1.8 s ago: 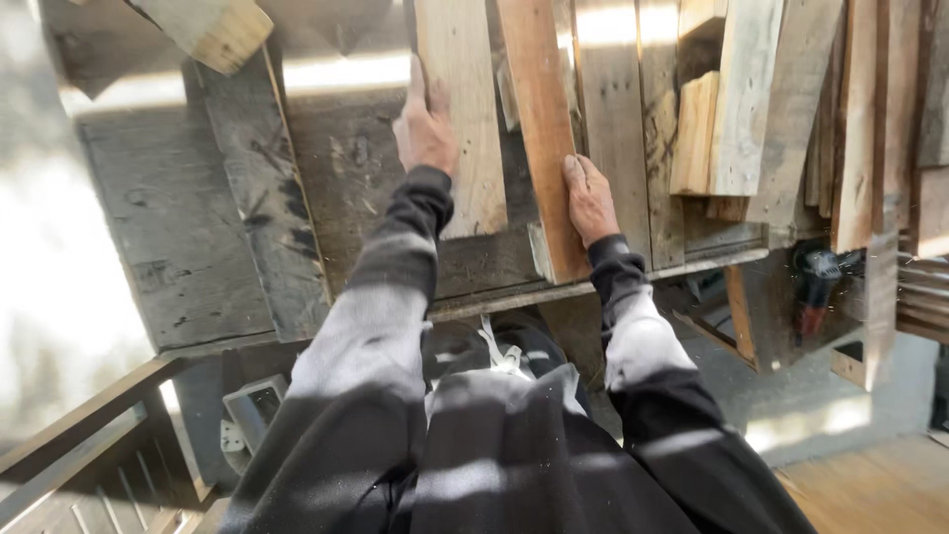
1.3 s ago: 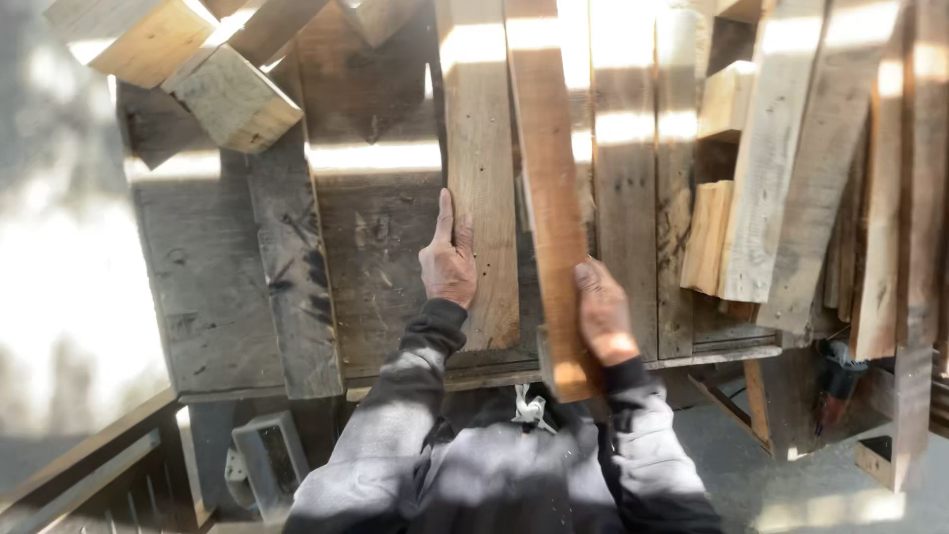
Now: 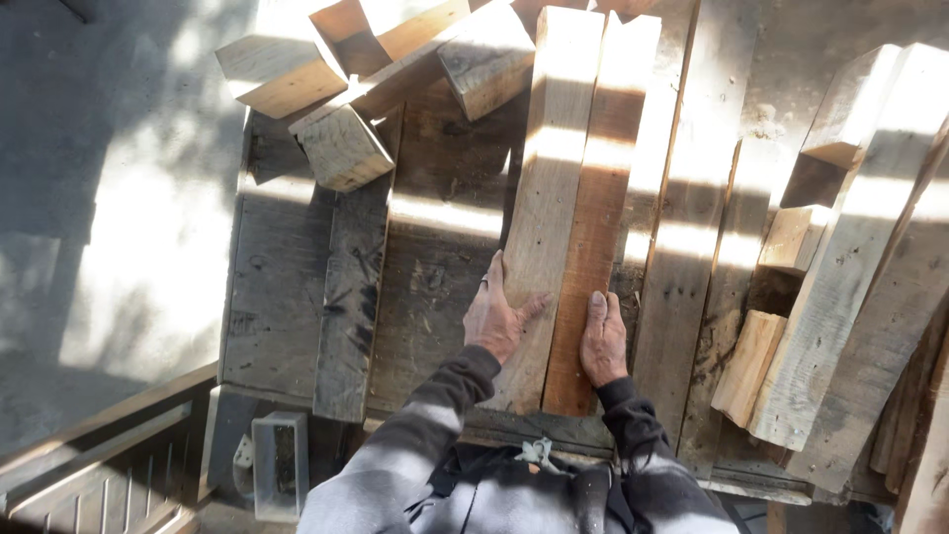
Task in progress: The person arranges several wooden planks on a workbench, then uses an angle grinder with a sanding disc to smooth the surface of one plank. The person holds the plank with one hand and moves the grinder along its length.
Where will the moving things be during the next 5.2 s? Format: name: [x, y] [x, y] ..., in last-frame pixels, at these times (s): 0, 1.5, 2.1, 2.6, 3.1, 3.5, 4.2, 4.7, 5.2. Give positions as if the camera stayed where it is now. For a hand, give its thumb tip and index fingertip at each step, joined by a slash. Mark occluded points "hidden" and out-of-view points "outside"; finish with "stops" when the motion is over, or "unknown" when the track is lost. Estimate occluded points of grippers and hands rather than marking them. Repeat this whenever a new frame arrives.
pale plank with ring-grained block: [546, 200] [545, 209] [545, 209] [546, 207] [549, 207] [643, 218] [680, 251] stops
reddish plank with blocks: [602, 208] [604, 217] [605, 219] [599, 215] [738, 275] [737, 267] [494, 230] [486, 242] [492, 244]
pale plank with dark-stained block: [423, 67] [467, 138] [485, 190] [481, 194] [481, 194] [481, 194] [451, 217] [446, 224] [441, 227]
left hand: [556, 305]/[496, 254] [465, 217]/[459, 215] [499, 281]/[476, 284] [562, 305]/[515, 248] [574, 274]/[499, 218] [620, 270]/[591, 225] [445, 268]/[404, 237] [477, 290]/[416, 237] [473, 290]/[412, 237]
right hand: [599, 298]/[591, 300] [610, 304]/[601, 302] [615, 314]/[603, 323] [607, 301]/[591, 301] [715, 341]/[700, 344] [717, 334]/[702, 327] [516, 294]/[531, 279] [506, 301]/[521, 288] [501, 287]/[520, 281]

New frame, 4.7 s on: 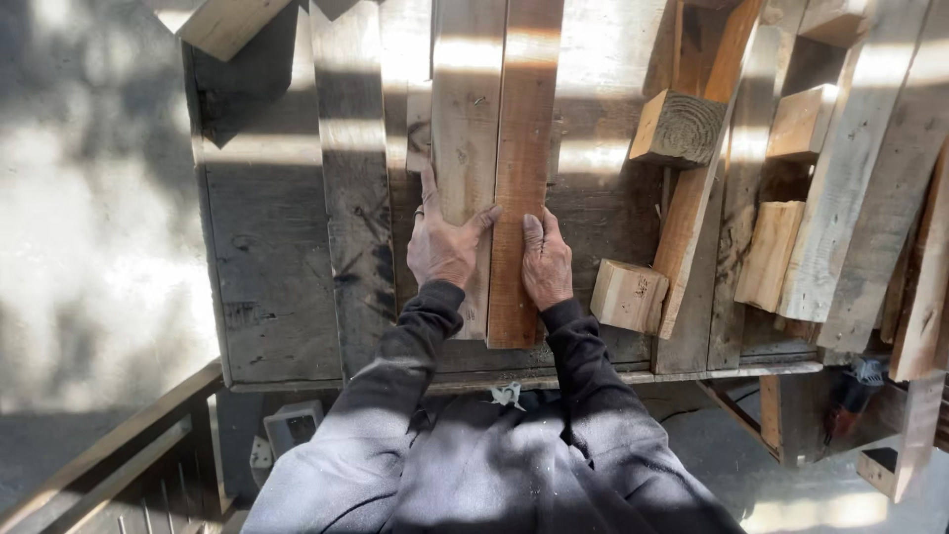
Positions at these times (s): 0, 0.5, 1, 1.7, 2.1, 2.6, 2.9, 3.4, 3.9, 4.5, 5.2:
reddish plank with blocks: [525, 148] [527, 151] [541, 127] [636, 86] [658, 121] stops
pale plank with dark-stained block: [464, 141] [456, 146] [450, 111] [457, 108] [443, 111] [426, 106] [436, 93] [433, 127] [443, 116] [455, 103] [456, 119]
whitish plank with blocks: [848, 133] [848, 133] [848, 133] [848, 133] [848, 133] [837, 136] [831, 104] [818, 115] [803, 199] [602, 134] [527, 149]
left hand: [502, 213]/[420, 167] [496, 215]/[415, 168] [482, 198]/[404, 166] [469, 178]/[410, 155] [458, 189]/[394, 164] [443, 186]/[399, 178] [430, 171]/[387, 163] [429, 156]/[384, 140] [393, 160]/[390, 152] [441, 178]/[422, 173] [459, 182]/[407, 162]
right hand: [531, 221]/[536, 207] [521, 208]/[533, 200] [522, 187]/[517, 186] [628, 157]/[624, 150] [708, 213]/[729, 190] [762, 212]/[863, 183] [777, 168]/[833, 167] [833, 127]/[814, 137] [871, 253]/[911, 240] [537, 130]/[596, 83] [522, 257]/[562, 223]

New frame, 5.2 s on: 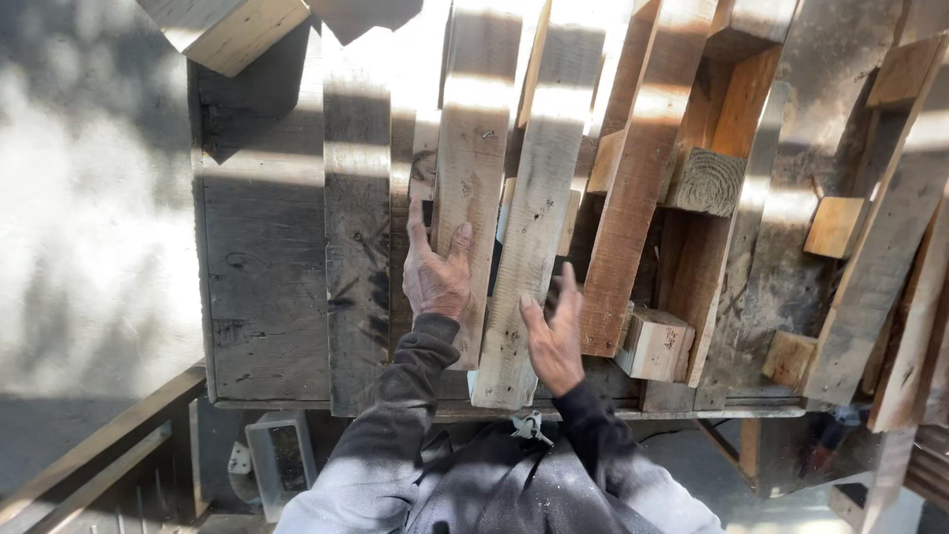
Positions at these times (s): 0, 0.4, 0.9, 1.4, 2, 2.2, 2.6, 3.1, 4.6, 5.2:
reddish plank with blocks: [645, 163] [645, 163] [645, 163] [645, 163] [645, 163] [640, 168] [662, 166] [665, 157] stops
pale plank with dark-stained block: [472, 163] [467, 170] [466, 154] [453, 149] [455, 160] [455, 160] [455, 160] [455, 160] [462, 143] [459, 166]
whitish plank with blocks: [538, 193] [529, 183] [529, 172] [657, 237] [795, 259] [780, 260] [790, 249] [827, 197] [805, 251] [805, 251]
smooth beige plank with large blocks: [245, 27] [245, 27] [245, 27] [245, 27] [245, 27] [245, 27] [245, 27] [245, 27] [540, 147] [521, 167]
left hand: [470, 226]/[419, 199] [485, 242]/[423, 198] [495, 236]/[421, 194] [446, 229]/[401, 197] [589, 261]/[548, 209] [629, 252]/[581, 220] [675, 256]/[627, 233] [439, 57]/[369, 5] [450, 138]/[414, 104] [453, 143]/[418, 110]
right hand: [527, 298]/[568, 265] [538, 230]/[555, 198] [540, 202]/[552, 170] [681, 285]/[680, 240] [794, 316]/[802, 289] [788, 297]/[795, 274] [794, 301]/[799, 282] [759, 293]/[773, 280] [548, 221]/[533, 231] [529, 214]/[524, 228]

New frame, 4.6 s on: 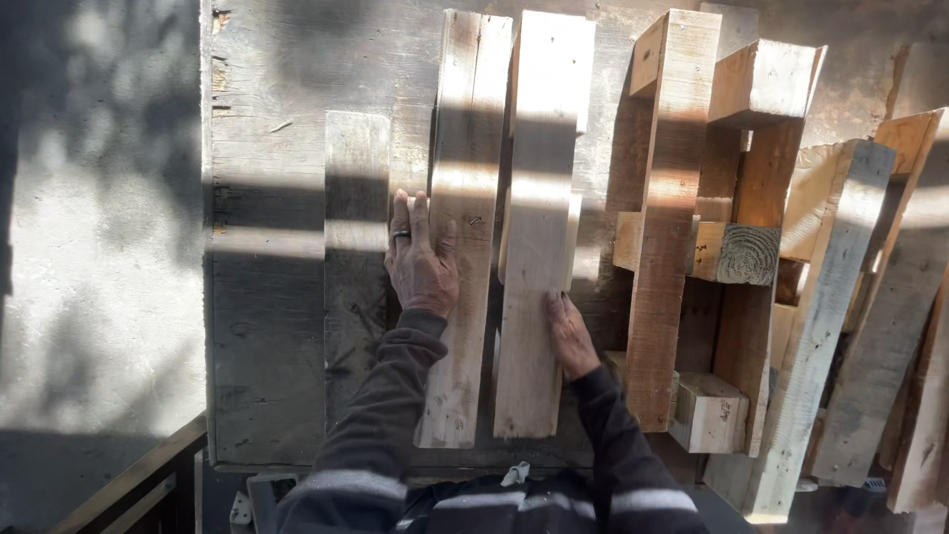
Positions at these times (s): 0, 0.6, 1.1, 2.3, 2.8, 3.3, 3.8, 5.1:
pale plank with ring-grained block: [756, 255] [756, 255] [756, 255] [756, 255] [756, 255] [756, 255] [756, 255] [722, 246]
reddish plank with blocks: [670, 223] [670, 223] [670, 223] [670, 223] [670, 223] [670, 223] [670, 223] [648, 233]
pale plank with dark-stained block: [464, 223] [461, 242] [462, 248] [404, 259] [214, 312] [438, 291] [586, 278] [625, 298]
smooth beige plank with large blocks: [541, 223] [521, 247] [522, 263] [512, 256] [413, 306] [386, 248] [409, 323] [409, 323]
left hand: [452, 222]/[418, 189] [456, 221]/[423, 190] [459, 216]/[414, 187] [394, 348]/[396, 346] [243, 428]/[241, 410] [415, 396]/[419, 385] [567, 353]/[524, 341] [666, 320]/[623, 279]
right hand: [551, 290]/[538, 296] [530, 289]/[527, 295] [526, 296]/[522, 302] [521, 286]/[513, 297] [422, 352]/[425, 361] [463, 370]/[460, 362] [767, 436]/[752, 423] [709, 359]/[726, 318]

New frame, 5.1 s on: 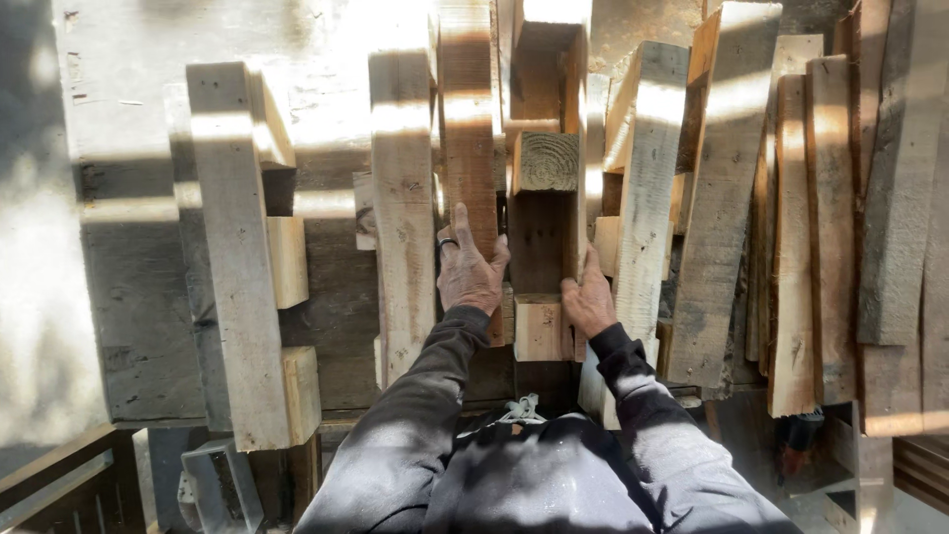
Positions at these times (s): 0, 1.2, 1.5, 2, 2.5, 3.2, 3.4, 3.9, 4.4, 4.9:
pale plank with ring-grained block: [560, 166] [863, 220] outside outside stops
reddish plank with blocks: [469, 156] [464, 169] [481, 155] [895, 229] [859, 204] [867, 238] stops
pale plank with dark-stained block: [403, 215] [403, 215] [403, 215] [403, 215] [403, 215] [402, 210] [404, 214] [387, 214] [385, 222] [388, 242]
whitish plank with blocks: [645, 223] [645, 223] [645, 223] [645, 223] [645, 223] [640, 228] [628, 235] [454, 212] [452, 217] [448, 244]
left hand: [502, 239]/[454, 204] [487, 245]/[445, 218] [488, 232]/[460, 215] [826, 285]/[834, 242] [570, 300]/[564, 274] [421, 240]/[366, 221] [420, 240]/[354, 219] [418, 244]/[343, 229] [434, 248]/[339, 228] [430, 249]/[338, 231]
right hand: [571, 281]/[586, 240] [820, 345]/[816, 346] [946, 318]/outside outside [794, 307]/[837, 280] [626, 284]/[644, 288] [619, 279]/[630, 281] [453, 250]/[486, 257] [453, 226]/[482, 237] [449, 247]/[469, 247]

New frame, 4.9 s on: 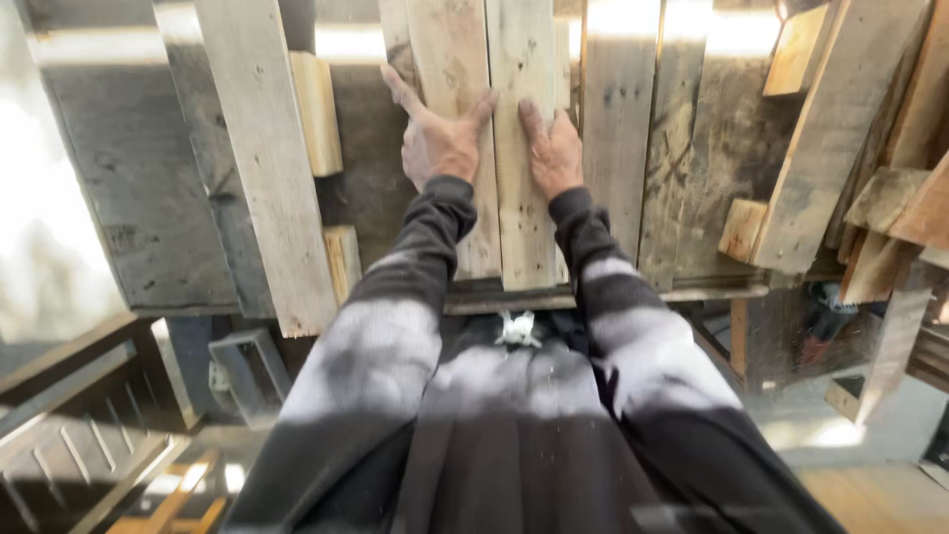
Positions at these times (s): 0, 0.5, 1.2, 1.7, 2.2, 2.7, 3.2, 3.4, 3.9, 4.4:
pale plank with dark-stained block: [452, 82] [439, 6] [430, 39] [551, 13] [948, 51] outside outside [874, 74] [848, 81] [856, 83]
whitish plank with blocks: [523, 89] [524, 54] [537, 65] [563, 97] [573, 61] stops
weathered gray plank with blocks: [830, 104] [830, 104] [830, 104] [830, 104] [858, 40] outside outside outside outside outside
left hand: [495, 99]/[377, 75] [503, 93]/[382, 67] [453, 102]/[369, 72] [443, 140]/[370, 79] [670, 130]/[612, 70] [726, 128]/[643, 83] [752, 149]/[683, 117] [672, 117]/[668, 122] [662, 116]/[675, 130] [655, 112]/[670, 128]
right hand: [522, 97]/[534, 105] [531, 103]/[541, 122] [550, 107]/[559, 142] [591, 133]/[600, 139] [748, 179]/[848, 136] [845, 285]/[938, 226] outside [948, 417]/outside [879, 388]/outside outside

